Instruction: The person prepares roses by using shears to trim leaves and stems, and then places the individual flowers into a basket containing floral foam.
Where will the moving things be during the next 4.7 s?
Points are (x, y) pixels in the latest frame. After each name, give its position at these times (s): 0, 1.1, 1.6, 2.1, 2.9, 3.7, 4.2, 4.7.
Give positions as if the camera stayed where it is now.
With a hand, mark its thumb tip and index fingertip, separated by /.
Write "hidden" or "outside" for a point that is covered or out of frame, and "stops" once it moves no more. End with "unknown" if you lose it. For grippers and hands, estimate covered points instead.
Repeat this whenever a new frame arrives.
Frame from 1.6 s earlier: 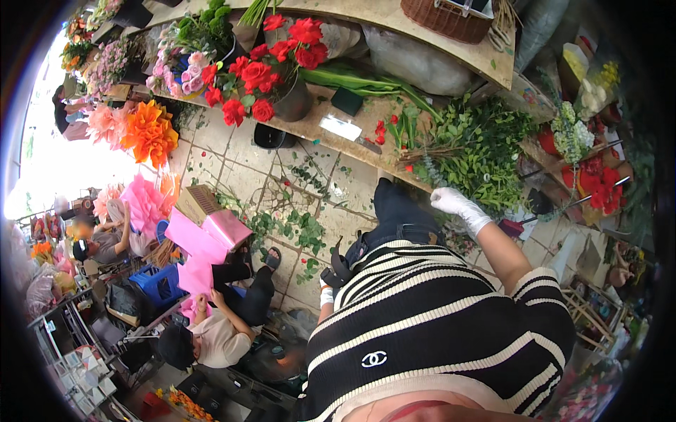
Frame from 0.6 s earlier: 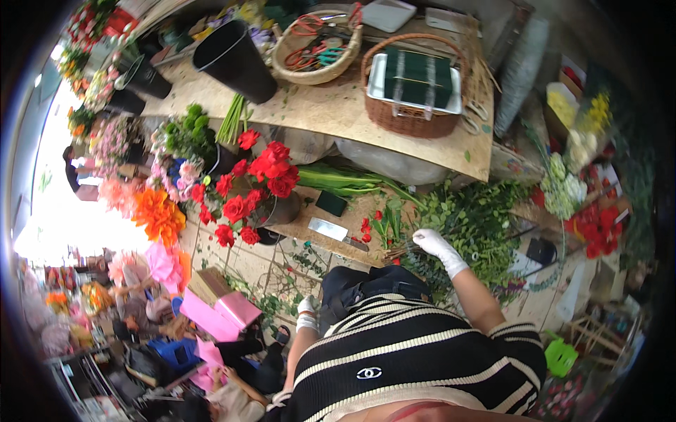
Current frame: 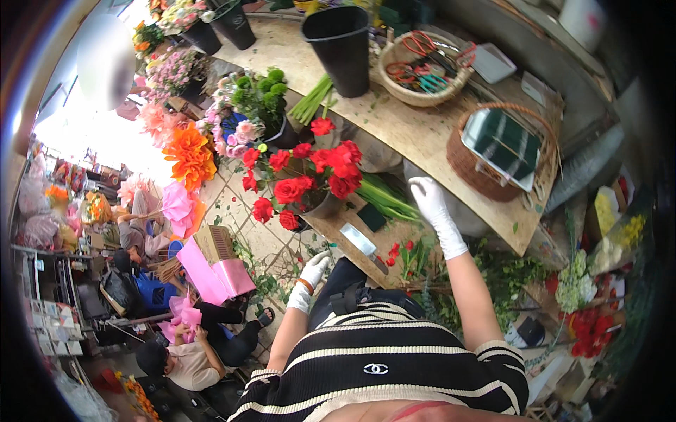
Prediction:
black plastic bucket: (341, 50) (341, 50) (344, 42) (336, 38) (322, 72) stops
left hand: (329, 259)/(331, 254) (361, 58)/(345, 24) (344, 56)/(341, 38) (324, 57)/(320, 37) (404, 96)/(407, 97) (410, 86)/(412, 89) (379, 157)/(410, 171) (342, 249)/(343, 249)
right hand: (415, 187)/(414, 182) (420, 152)/(430, 143) (420, 153)/(430, 144) (420, 153)/(430, 143) (420, 155)/(429, 145) (420, 155)/(429, 145) (422, 155)/(430, 144) (424, 151)/(431, 141)

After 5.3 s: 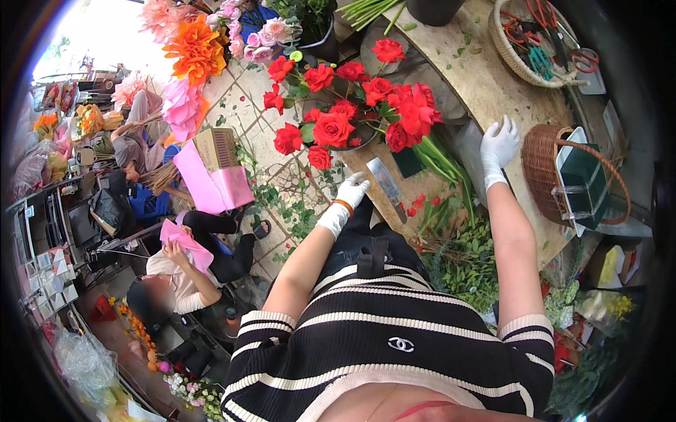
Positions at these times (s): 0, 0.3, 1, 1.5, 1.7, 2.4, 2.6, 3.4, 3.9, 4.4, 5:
long-stemmed red rose: hidden hidden (416, 106) (399, 160) (404, 146) (350, 58) (385, 99) (313, 99) (274, 209) (151, 276) (522, 73)
pale-handled shears: hidden hidden hidden hidden hidden hidden hidden (571, 221) (563, 218) (548, 236) (572, 240)
left hand: (368, 181)/(364, 172) (360, 181)/(367, 178) (380, 114)/(387, 107) (372, 154)/(379, 143) (373, 142)/(375, 138) (354, 79)/(358, 75) (366, 114)/(361, 110) (343, 111)/(348, 105) (400, 203)/(393, 153) (366, 231)/(365, 155) (528, 131)/(532, 124)
right hand: (498, 124)/(507, 118) (499, 126)/(509, 120) (500, 129)/(509, 120) (480, 170)/(484, 161) (441, 239)/(440, 234) (418, 276)/(415, 273) (432, 273)/(429, 269) (561, 238)/(569, 234) (561, 213)/(573, 210) (551, 232)/(555, 225) (570, 227)/(576, 234)

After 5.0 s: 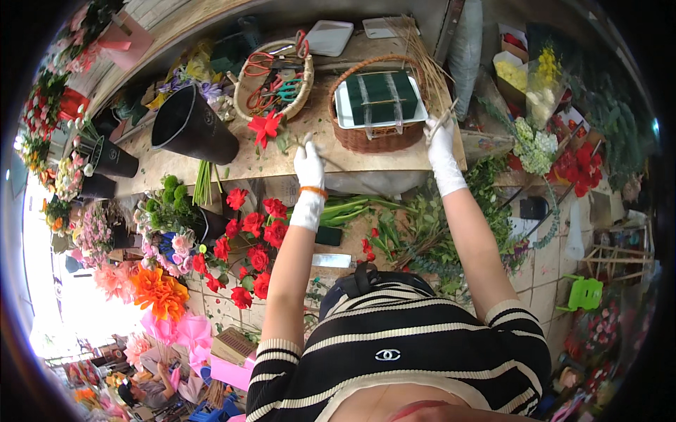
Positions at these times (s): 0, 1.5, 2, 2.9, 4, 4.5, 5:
long-stemmed red rose: (266, 129) (311, 159) (261, 151) outside (305, 75) (287, 110) (173, 102)
pale-handled shears: (440, 121) (412, 215) (390, 236) (442, 230) (453, 243) (449, 246) (448, 241)
left hand: (309, 143)/(311, 134) (347, 178)/(353, 169) (328, 201)/(332, 182) (376, 115)/(375, 111) (422, 182)/(423, 172) (402, 185)/(405, 178) (338, 116)/(341, 112)
right hand: (426, 121)/(441, 113) (406, 223)/(414, 205) (380, 252)/(387, 224) (428, 241)/(433, 217) (446, 246)/(439, 240) (441, 253)/(437, 245) (444, 247)/(436, 242)

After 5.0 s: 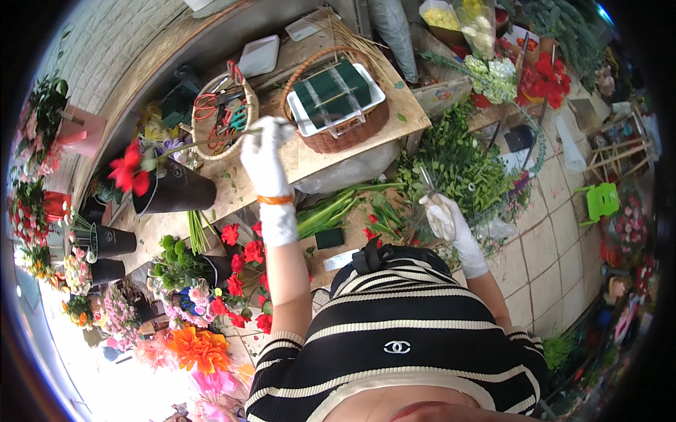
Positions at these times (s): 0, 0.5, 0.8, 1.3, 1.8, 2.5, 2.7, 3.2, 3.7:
long-stemmed red rose: (131, 171) (145, 58) (146, 53) (144, 50) (152, 49) (164, 52) (166, 55) (174, 53) hidden
pale-handled shears: (433, 197) (435, 212) (437, 208) (436, 206) (433, 211) (430, 215) (430, 218) (429, 218) (441, 222)
left hand: (274, 123)/(277, 119) (266, 70)/(266, 67) (267, 70)/(266, 68) (266, 70)/(266, 68) (271, 70)/(271, 69) (280, 76)/(279, 74) (281, 77)/(280, 76) (285, 78)/(285, 76) (292, 71)/(289, 76)

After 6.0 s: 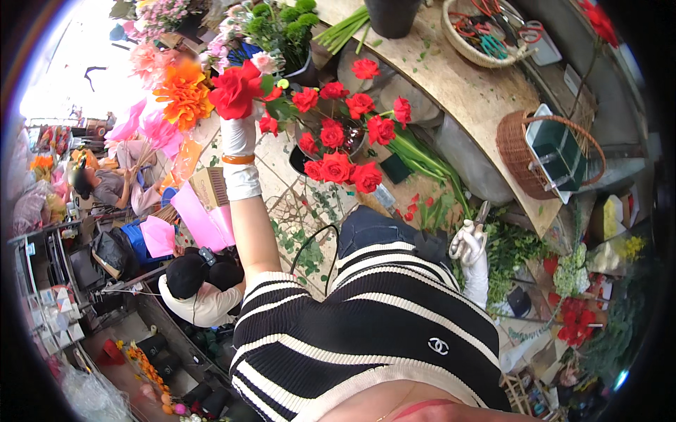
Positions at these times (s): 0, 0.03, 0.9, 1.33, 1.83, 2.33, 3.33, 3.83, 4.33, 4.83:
long-stemmed red rose: (237, 91) (232, 88) (268, 37) outside outside outside outside outside outside (579, 3)
pale-handled shears: (473, 229) (476, 225) (492, 205) (495, 198) (490, 196) (493, 198) (496, 197) (503, 204) (519, 219) (526, 263)
left hand: (236, 98)/(239, 82) (233, 92)/(234, 76) (326, 76)/(327, 49) (434, 139)/(430, 109) (462, 175)/(472, 163) (476, 195)/(482, 175) (474, 199)/(477, 181) (487, 205)/(491, 185) (509, 179)/(511, 176) (558, 145)/(560, 145)
right hand: (469, 232)/(466, 222) (467, 230)/(467, 218) (473, 213)/(488, 178) (477, 206)/(495, 170) (471, 211)/(482, 171) (482, 215)/(490, 173) (485, 216)/(494, 173) (486, 219)/(499, 180) (498, 221)/(523, 201) (528, 272)/(526, 249)

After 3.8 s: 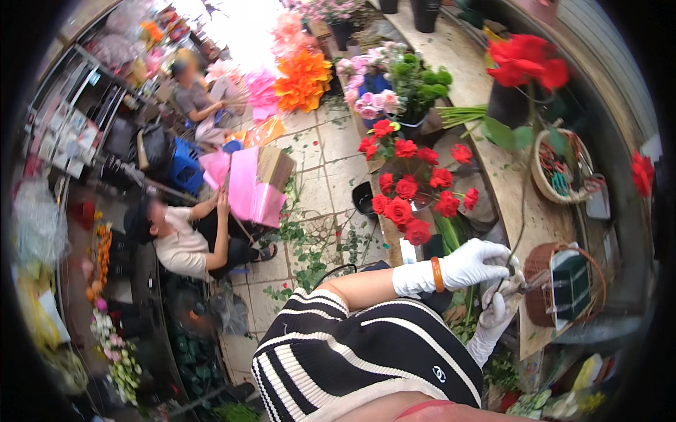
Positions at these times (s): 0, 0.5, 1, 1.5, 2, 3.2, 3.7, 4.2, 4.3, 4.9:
long-stemmed red rose: (527, 63) (552, 109) (629, 151) (586, 144) (487, 220) (425, 187) (411, 165) (366, 164) (364, 163) (497, 150)
pale-handled shears: (513, 289) (519, 313) (507, 358) (504, 344) (494, 355) hidden hidden hidden hidden hidden
left hand: (505, 275)/(513, 263) (526, 272)/(528, 272) (572, 266)/(573, 267) (562, 287)/(565, 287) (513, 332)/(517, 332) (492, 278)/(492, 277) (472, 280)/(474, 277) (464, 267)/(463, 265) (465, 270)/(465, 267) (468, 271)/(473, 271)
right hand: (496, 295)/(518, 271) (502, 307)/(528, 300) (506, 365)/(511, 347) (498, 346)/(498, 334) (498, 359)/(496, 343) (486, 302)/(501, 292) (470, 291)/(470, 284) (464, 284)/(461, 280) (467, 288)/(462, 287) (453, 280)/(449, 280)

